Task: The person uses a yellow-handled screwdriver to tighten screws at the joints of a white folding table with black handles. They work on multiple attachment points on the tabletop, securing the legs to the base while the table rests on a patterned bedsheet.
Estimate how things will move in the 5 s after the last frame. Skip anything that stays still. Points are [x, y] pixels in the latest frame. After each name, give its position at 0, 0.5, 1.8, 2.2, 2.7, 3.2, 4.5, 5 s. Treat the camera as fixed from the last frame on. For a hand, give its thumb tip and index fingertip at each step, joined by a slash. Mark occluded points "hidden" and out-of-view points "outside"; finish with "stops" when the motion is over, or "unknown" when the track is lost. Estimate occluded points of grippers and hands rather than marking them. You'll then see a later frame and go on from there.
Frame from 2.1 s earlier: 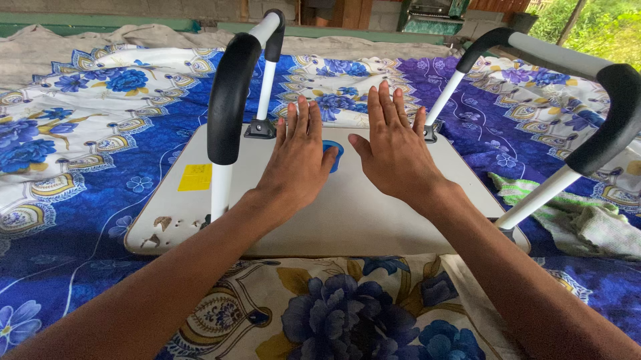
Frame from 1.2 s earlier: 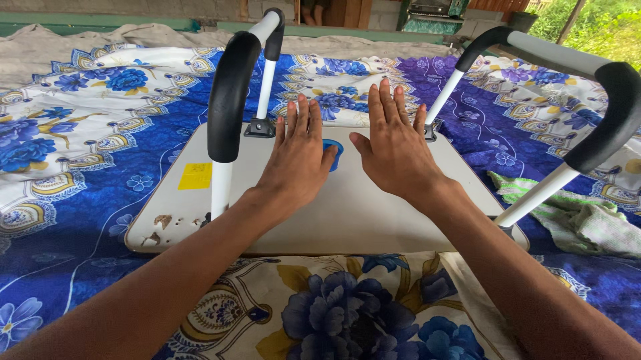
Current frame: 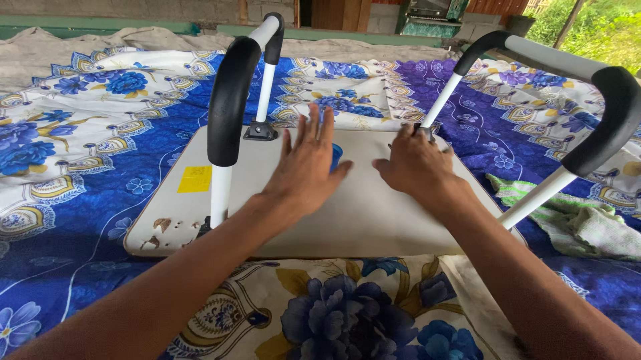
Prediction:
yellow and black screwdriver: hidden [420, 182] [407, 166] [408, 145] [412, 141] [425, 124] [455, 117] [454, 117]
left hand: [351, 165]/[323, 108] [358, 198]/[291, 144] [323, 177]/[262, 141] [306, 169]/[274, 134] [413, 161]/[415, 118] [443, 140]/[442, 103] [479, 107]/[459, 92] [480, 108]/[460, 87]
right hand: [376, 164]/[412, 129] [412, 179]/[416, 168] [393, 142]/[393, 139] [397, 132]/[395, 135] [405, 130]/[397, 133] [413, 106]/[408, 119] unknown

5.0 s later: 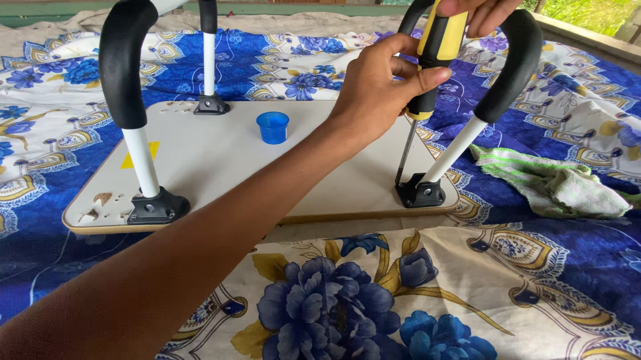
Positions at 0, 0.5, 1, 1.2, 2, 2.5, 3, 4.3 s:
yellow and black screwdriver: [425, 86] [426, 82] [430, 78] [430, 77] [435, 79] [446, 87] [449, 86] [458, 84]
left hand: [448, 74]/[429, 55] [447, 74]/[427, 58] [434, 87]/[430, 56] [436, 88]/[431, 55] [440, 100]/[428, 80] [442, 104]/[443, 86] [443, 104]/[444, 88] [435, 113]/[438, 102]

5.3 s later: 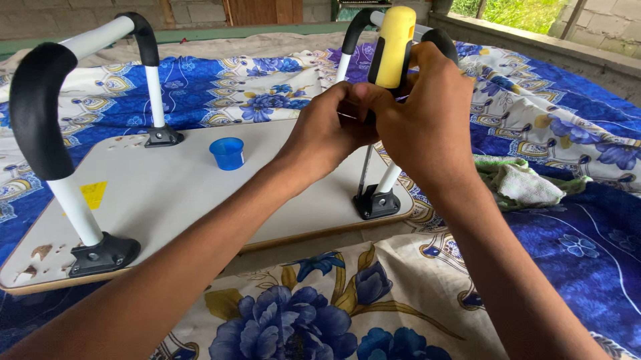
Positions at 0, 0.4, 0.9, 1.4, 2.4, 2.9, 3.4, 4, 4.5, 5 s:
left hand: [380, 131]/[367, 115] [372, 131]/[369, 118] [374, 123]/[367, 106] [371, 120]/[377, 113] [373, 125]/[363, 114] [377, 123]/[376, 116] [386, 128]/[366, 112] [381, 127]/[356, 119] [374, 119]/[364, 116] [377, 118]/[377, 108]
right hand: [360, 86]/[393, 72] [355, 92]/[392, 72] [346, 78]/[401, 68] [360, 73]/[393, 65] [351, 62]/[405, 34] [364, 47]/[411, 19] [357, 43]/[420, 9] [348, 58]/[400, 30] [354, 50]/[394, 23] [363, 46]/[413, 2]

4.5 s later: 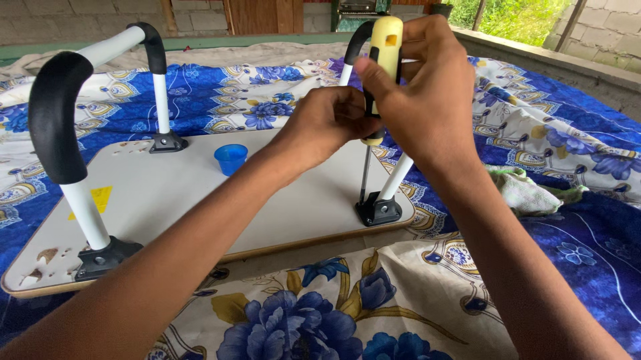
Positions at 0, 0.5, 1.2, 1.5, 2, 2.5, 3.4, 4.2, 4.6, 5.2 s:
left hand: [377, 125]/[368, 122] [380, 124]/[380, 115] [381, 131]/[377, 122] [385, 134]/[362, 121] [389, 131]/[365, 112] [377, 127]/[383, 118] [389, 135]/[375, 121] [391, 133]/[367, 117] [383, 125]/[377, 115] [384, 128]/[382, 123]
right hand: [360, 59]/[398, 34] [369, 55]/[417, 15] [362, 49]/[396, 38] [357, 55]/[375, 21] [352, 60]/[393, 33] [374, 37]/[380, 33] [358, 54]/[409, 42] [359, 67]/[411, 33] [370, 66]/[399, 40] [367, 62]/[406, 26]

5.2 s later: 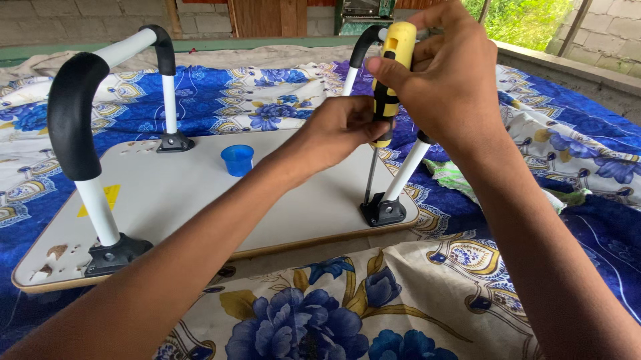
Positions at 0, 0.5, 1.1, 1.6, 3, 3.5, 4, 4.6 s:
left hand: [389, 129]/[386, 124] [391, 131]/[370, 123] [388, 129]/[371, 130] [389, 141]/[381, 130] [388, 145]/[375, 124] [382, 141]/[360, 127] [384, 135]/[383, 126] [387, 136]/[377, 129]
right hand: [373, 64]/[411, 30] [354, 65]/[407, 42] [372, 60]/[400, 55] [370, 57]/[413, 54] [357, 74]/[400, 66] [366, 71]/[408, 58] [388, 60]/[400, 60] [388, 67]/[406, 59]

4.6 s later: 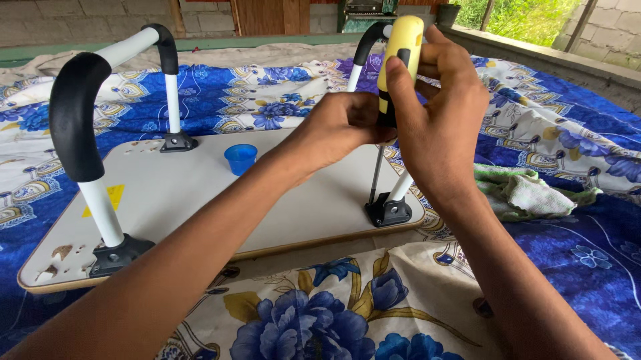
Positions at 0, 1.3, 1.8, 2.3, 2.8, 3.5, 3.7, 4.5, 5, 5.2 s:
left hand: [392, 136]/[382, 128] [390, 139]/[369, 131] [389, 136]/[369, 126] [387, 136]/[371, 126] [390, 136]/[383, 125] [389, 138]/[367, 127] [389, 137]/[377, 124] [391, 133]/[374, 116] [391, 130]/[371, 120] [393, 131]/[373, 122]
right hand: [395, 65]/[413, 56] [380, 66]/[408, 62] [370, 75]/[406, 65] [363, 81]/[411, 59] [380, 73]/[412, 48] [370, 74]/[411, 59] [384, 72]/[408, 61] [383, 77]/[409, 67] [390, 66]/[408, 59] [391, 67]/[414, 50]

